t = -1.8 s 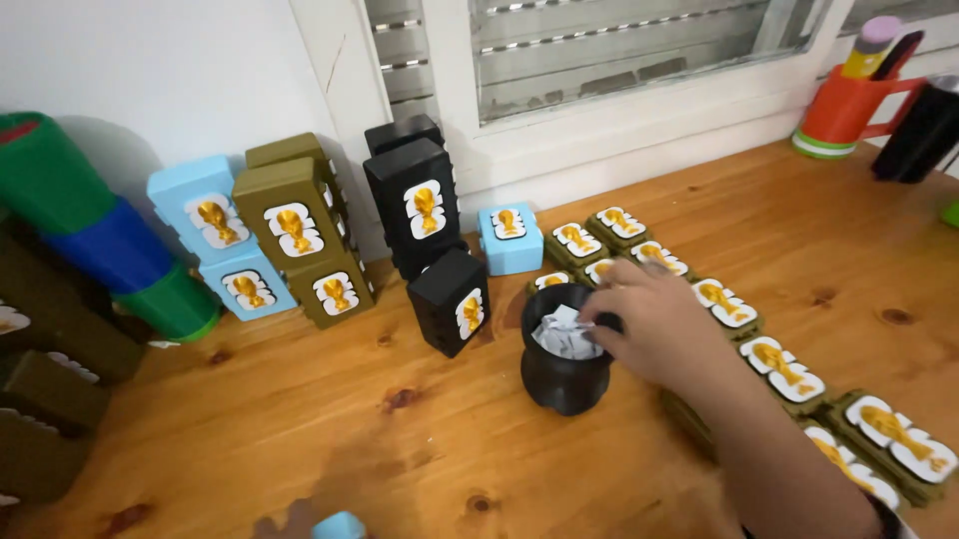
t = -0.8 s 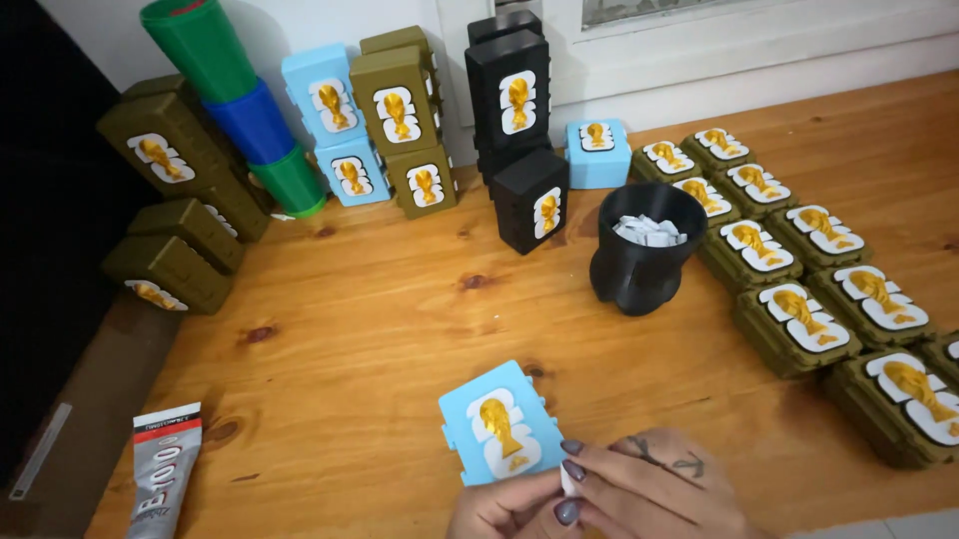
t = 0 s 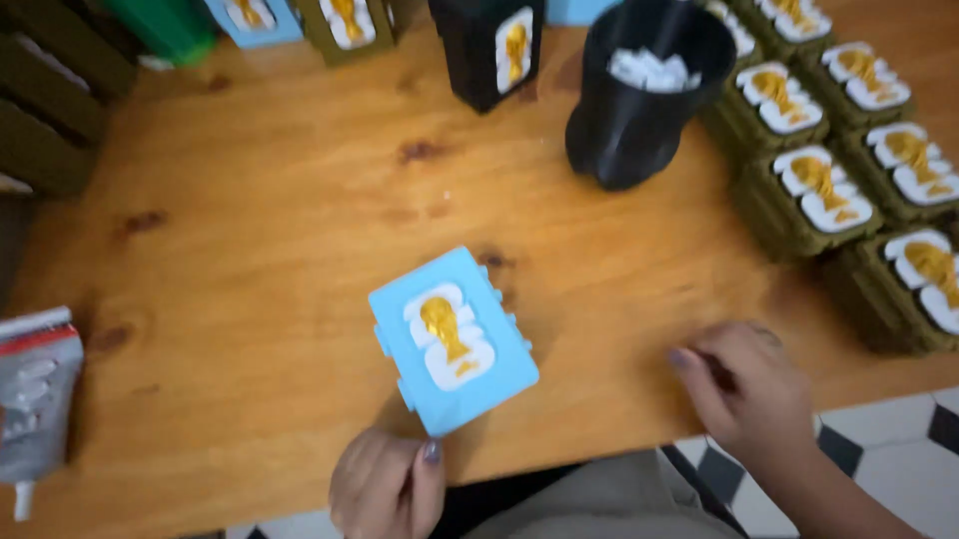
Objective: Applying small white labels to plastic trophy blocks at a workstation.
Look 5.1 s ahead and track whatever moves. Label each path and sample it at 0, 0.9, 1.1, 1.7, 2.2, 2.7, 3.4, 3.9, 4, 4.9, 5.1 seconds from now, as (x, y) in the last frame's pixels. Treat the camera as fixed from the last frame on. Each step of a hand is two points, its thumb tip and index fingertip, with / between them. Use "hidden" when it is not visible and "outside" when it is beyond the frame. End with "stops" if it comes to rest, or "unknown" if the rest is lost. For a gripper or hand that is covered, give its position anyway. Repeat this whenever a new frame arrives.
light blue trophy box: (453, 340) (453, 340) (453, 340) (453, 340) (453, 340) (453, 340) (453, 340) (453, 340) (453, 340) (453, 340) (430, 369)
small white plastic tab: hidden hidden hidden hidden hidden hidden hidden hidden hidden (629, 198) (547, 300)
left hand: (429, 440)/(428, 461) (400, 432)/(422, 475) (402, 423)/(417, 455) (394, 404)/(397, 462) (389, 399)/(387, 438) (402, 394)/(408, 430) (398, 467)/(404, 494) (381, 453)/(389, 438) (383, 444)/(397, 458) (375, 418)/(370, 414) (440, 415)/(354, 288)
right hand: (685, 357)/(693, 359) (671, 341)/(708, 383) (692, 327)/(709, 363) (683, 323)/(704, 350) (668, 331)/(707, 358) (722, 345)/(739, 373) (719, 382)/(733, 419) (643, 72)/(641, 50) (630, 80)/(622, 68) (642, 216)/(621, 185) (556, 306)/(545, 296)

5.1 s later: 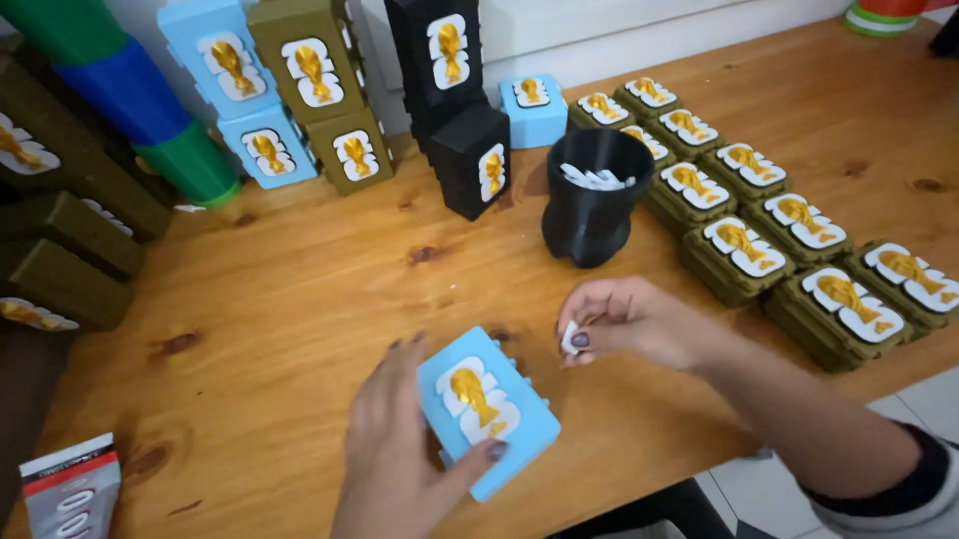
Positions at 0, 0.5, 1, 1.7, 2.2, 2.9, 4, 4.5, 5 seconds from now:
light blue trophy box: (482, 410) (496, 389) (492, 395) (498, 386) (499, 383) (500, 387) (499, 391) (503, 388) (497, 369)
small white plastic tab: (571, 338) (562, 327) (552, 337) (540, 364) (538, 355) (539, 356) (544, 363) (541, 357) (538, 356)
left hand: (497, 448)/(417, 345) (508, 439)/(499, 327) (473, 390)/(491, 343) (518, 435)/(494, 325) (520, 431)/(496, 324) (521, 433)/(498, 324) (495, 376)/(505, 336) (493, 378)/(508, 336) (509, 349)/(506, 333)
right hand: (579, 342)/(569, 336) (565, 322)/(557, 323) (563, 326)/(553, 325) (540, 349)/(545, 366) (544, 341)/(554, 361) (549, 357)/(527, 334) (541, 352)/(506, 331) (540, 357)/(492, 322) (534, 365)/(494, 319)

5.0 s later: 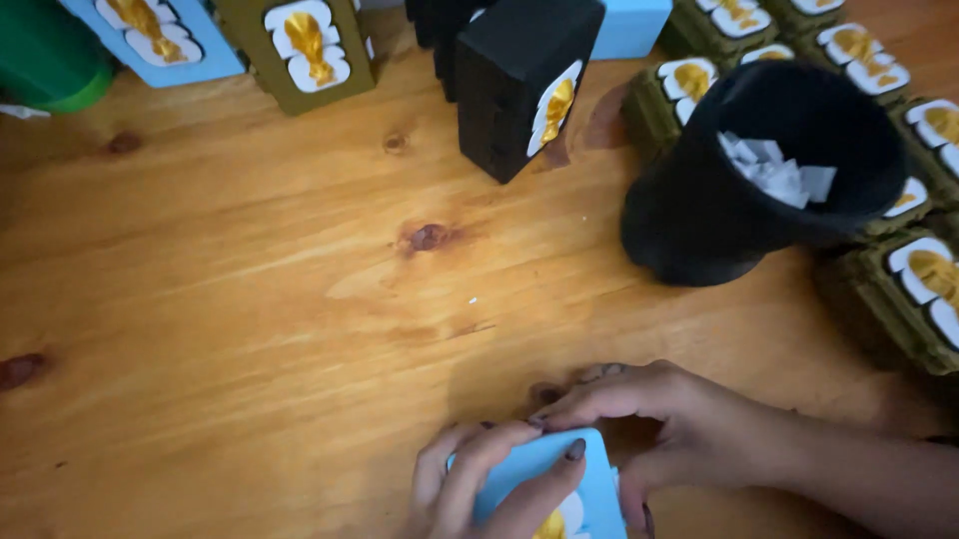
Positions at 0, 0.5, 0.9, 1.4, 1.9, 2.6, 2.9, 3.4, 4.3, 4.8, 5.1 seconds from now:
light blue trophy box: (547, 494) (548, 506) (540, 498) (540, 524) outside outside outside outside (549, 538) (539, 481) (514, 461)
small white plastic tab: hidden hidden hidden (790, 142) (795, 423) outside outside outside outside hidden hidden
left hand: (569, 465)/(572, 454) (547, 498)/(565, 454) (519, 490)/(549, 447) (511, 503)/(545, 444) outside/(561, 490) outside/(588, 498) outside/(587, 495) outside/(583, 483) (543, 537)/(565, 456) (519, 503)/(462, 410) (420, 366)/(436, 339)
right hand: (624, 532)/(554, 433) (714, 527)/(679, 431) (781, 194)/(773, 188) (832, 151)/(807, 126) (821, 448)/(802, 421) outside/(647, 493) outside/(639, 489) outside/(636, 466) outside/(550, 419) (578, 393)/(540, 370) (614, 535)/(586, 460)

